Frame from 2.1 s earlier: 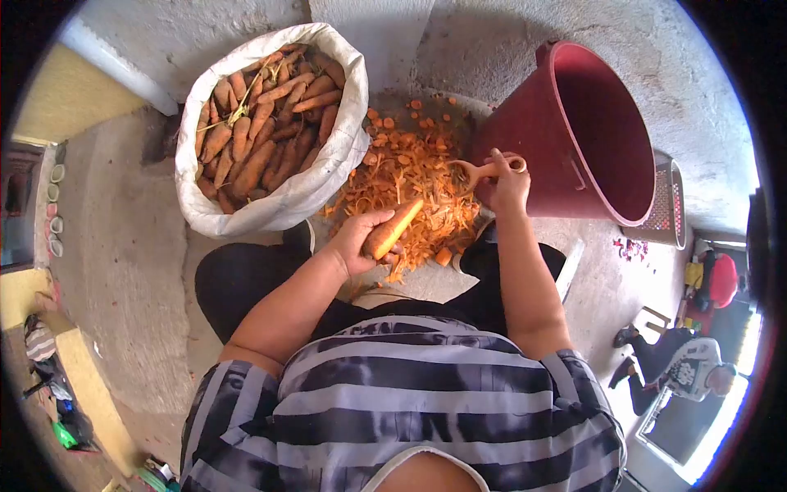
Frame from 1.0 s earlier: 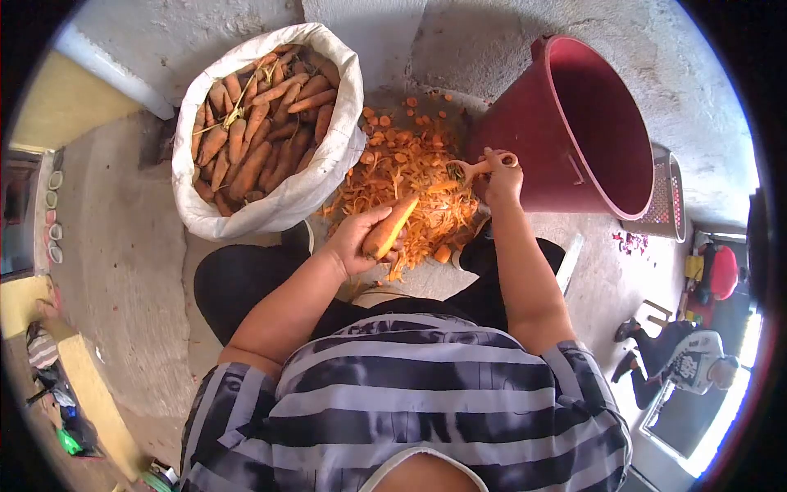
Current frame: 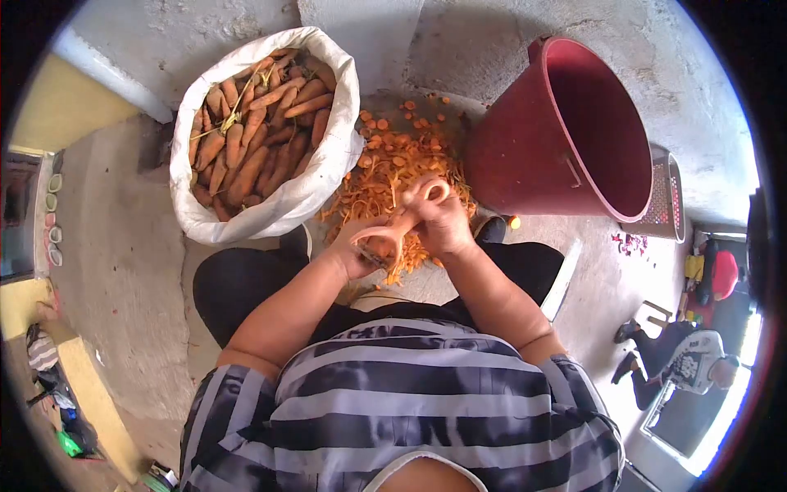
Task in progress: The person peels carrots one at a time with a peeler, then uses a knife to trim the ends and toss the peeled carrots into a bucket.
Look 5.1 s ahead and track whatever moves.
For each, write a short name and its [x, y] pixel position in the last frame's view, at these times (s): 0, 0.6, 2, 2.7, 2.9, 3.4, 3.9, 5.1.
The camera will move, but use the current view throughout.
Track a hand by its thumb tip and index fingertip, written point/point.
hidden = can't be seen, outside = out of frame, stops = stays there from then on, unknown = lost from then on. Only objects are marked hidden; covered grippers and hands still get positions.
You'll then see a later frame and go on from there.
peach Y-shaped peeler: [402, 225] [441, 194] [439, 193] [398, 234] [450, 174] [416, 211] [399, 235] [422, 205]
left hand: [380, 212]/[397, 217] [378, 207]/[395, 215] [383, 209]/[398, 221] [390, 218]/[403, 225] [388, 218]/[404, 224] [390, 220]/[406, 228] [383, 211]/[403, 222] [390, 217]/[406, 230]
right hand: [409, 199]/[410, 194] [439, 175]/[447, 181] [452, 168]/[452, 169] [410, 203]/[409, 202] [462, 153]/[461, 155] [426, 180]/[427, 179] [404, 209]/[405, 208] [431, 181]/[430, 182]

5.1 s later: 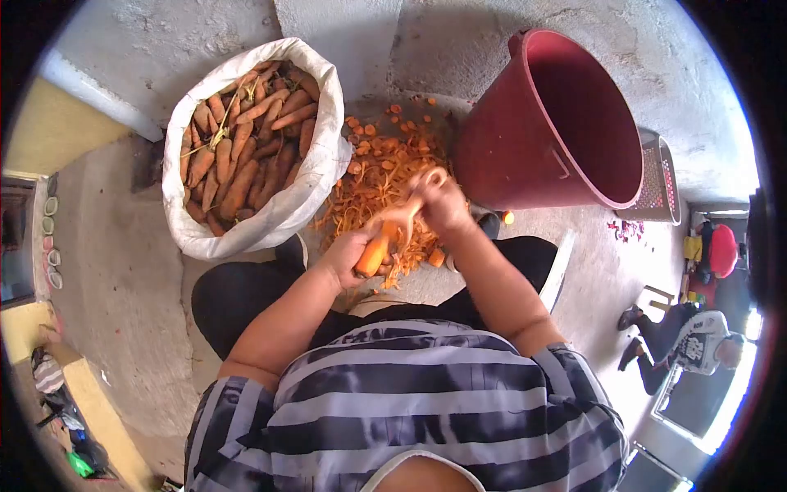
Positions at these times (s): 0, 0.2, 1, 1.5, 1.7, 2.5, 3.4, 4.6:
small carrot: [375, 250] [381, 243] [383, 238] [390, 236] [386, 232] [393, 237] [371, 236] [400, 215]
peach Y-shaped peeler: [409, 208] [455, 170] [399, 247] [387, 237] [381, 234] [368, 220] hidden [369, 212]
large black-handled knife: [557, 273] [557, 273] [557, 273] [553, 292] [551, 287] [399, 201] [386, 211] [423, 217]
left hand: [378, 222]/[395, 233] [379, 220]/[397, 233] [386, 223]/[407, 235] [401, 229]/[408, 238] [401, 235]/[402, 235] [400, 262]/[390, 259] [368, 208]/[379, 215] [387, 217]/[387, 223]
right hand: [417, 183]/[415, 184] [467, 147]/[467, 150] [426, 290]/[434, 251] [541, 305]/[553, 314] [541, 302]/[550, 308] [402, 240]/[410, 213] [383, 261]/[414, 222] [423, 206]/[413, 223]

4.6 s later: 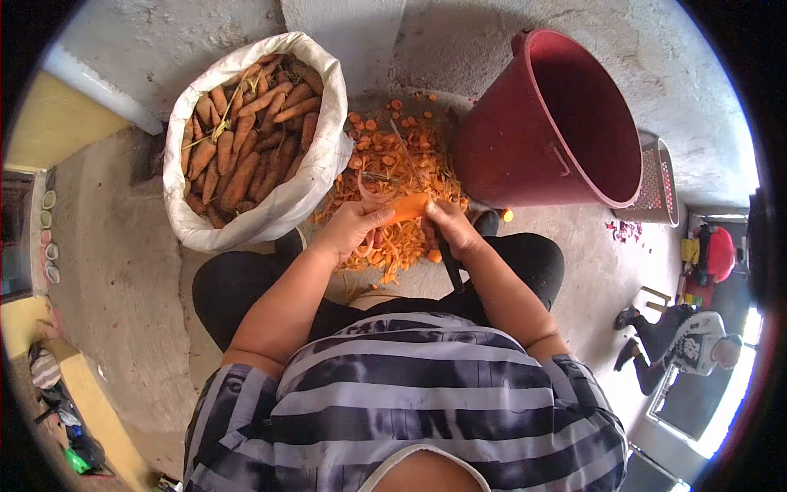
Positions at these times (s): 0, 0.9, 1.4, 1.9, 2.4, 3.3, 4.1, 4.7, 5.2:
peach Y-shaped peeler: [373, 204] [376, 189] [316, 183] [230, 177] [224, 172] [341, 181] [453, 179] [434, 168] [395, 217]
large black-handled knife: [428, 209] [437, 198] [591, 188] [555, 276] [559, 258] [557, 272] stops
large thick carrot: [240, 181] [240, 181] [240, 181] [241, 178] [244, 176] [371, 197] [370, 202] [381, 220] [380, 229]
left hand: [391, 209]/[390, 215] [399, 221]/[392, 195] [323, 198]/[317, 171] [239, 190]/[227, 190] [245, 191]/[226, 184] [363, 210]/[386, 183] [356, 185]/[375, 186] [368, 201]/[392, 208] [373, 200]/[395, 205]
right hand: [426, 200]/[416, 217] [426, 201]/[420, 204] [559, 212]/[564, 202] [534, 292]/[561, 293] [543, 263]/[559, 261] [386, 209]/[369, 236] [475, 159]/[472, 159] [447, 147]/[448, 147] [403, 188]/[408, 189]

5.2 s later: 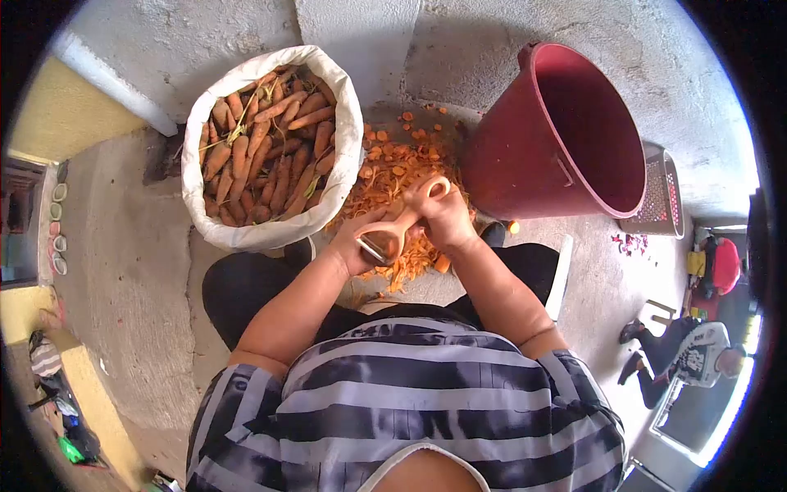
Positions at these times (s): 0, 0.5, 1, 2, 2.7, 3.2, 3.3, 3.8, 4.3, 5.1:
peach Y-shaped peeler: [403, 221] [427, 206] [411, 207] [450, 192] [492, 169] [423, 205] [456, 184] [408, 234] [441, 222] [433, 209]
large thick carrot: [389, 234] [391, 225] [382, 233] [385, 230] [379, 233] [383, 249] [390, 245] [388, 254] [382, 257] [384, 245]
left hand: [383, 206]/[404, 211] [385, 203]/[403, 208] [377, 201]/[398, 206] [384, 206]/[404, 214] [380, 210]/[396, 222] [388, 220]/[404, 230] [389, 224]/[406, 234] [389, 221]/[409, 229] [378, 227]/[396, 235] [382, 214]/[406, 230]
right hand: [411, 194]/[416, 195] [436, 180]/[439, 178] [420, 176]/[420, 182] [464, 167]/[468, 171] [499, 154]/[504, 160] [427, 175]/[431, 179] [462, 164]/[470, 169] [408, 204]/[412, 200] [452, 183]/[457, 190] [436, 177]/[444, 183]

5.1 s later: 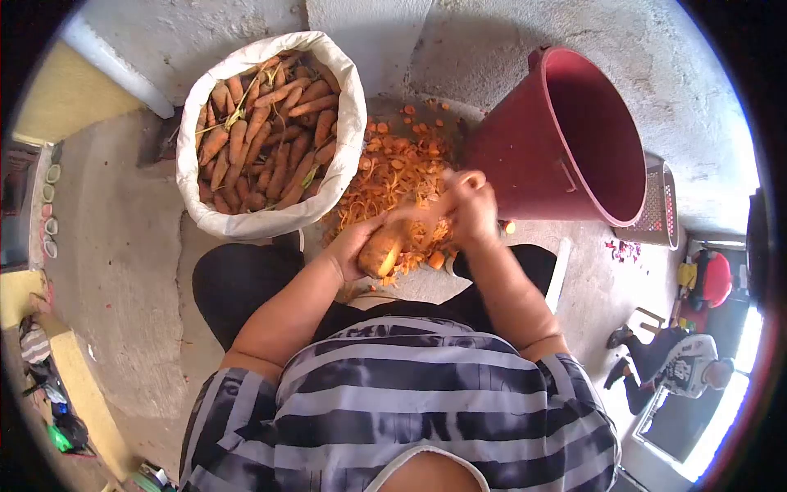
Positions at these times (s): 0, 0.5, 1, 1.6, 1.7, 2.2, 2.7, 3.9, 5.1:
peach Y-shaped peeler: [438, 207] [475, 174] [472, 175] [464, 179] [484, 174] [462, 179] [419, 219] [413, 234] [422, 215]
left hand: [385, 209]/[408, 226] [389, 216]/[404, 230] [390, 221]/[410, 237] [392, 223]/[411, 237] [390, 217]/[412, 230] [396, 225]/[413, 237] [390, 223]/[409, 236] [391, 215]/[411, 231] [391, 222]/[409, 234]
right hand: [443, 174]/[450, 181] [487, 150]/[492, 162] [479, 153]/[483, 163] [472, 156]/[476, 164] [494, 152]/[497, 163] [469, 157]/[475, 165] [425, 183]/[428, 192] [420, 193]/[420, 198] [423, 183]/[427, 190]

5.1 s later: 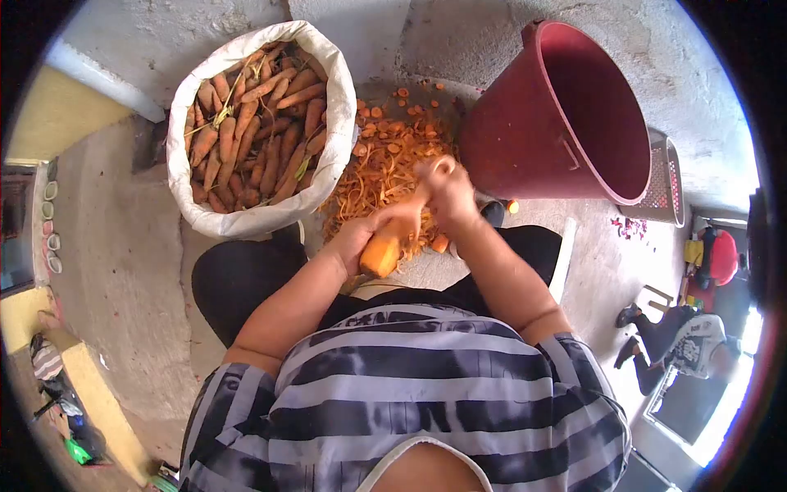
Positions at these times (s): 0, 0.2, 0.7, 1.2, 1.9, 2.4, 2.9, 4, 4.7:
peach Y-shaped peeler: [417, 200] [468, 158] [444, 166] [459, 160] [448, 165] [439, 175] [444, 175] [357, 197] [353, 184]
large black-handled knife: [562, 263] [562, 263] [562, 263] [562, 263] [562, 263] [562, 263] [562, 263] [455, 241] [463, 224]
large thick carrot: [386, 242] [389, 234] [390, 237] [393, 237] [391, 236] [392, 232] [385, 209] [389, 221] [388, 203]
left hand: [386, 210]/[405, 221] [385, 207]/[402, 221] [388, 214]/[405, 223] [404, 221]/[412, 215] [406, 245]/[396, 214] [399, 246]/[391, 211] [390, 200]/[404, 205] [397, 240]/[384, 221] [398, 228]/[390, 195]
right hand: [416, 167]/[421, 174] [473, 133]/[478, 144] [452, 139]/[456, 148] [469, 133]/[474, 141] [447, 143]/[455, 149] [445, 145]/[452, 154] [447, 182]/[447, 177] [472, 272]/[481, 263] [470, 249]/[477, 241]

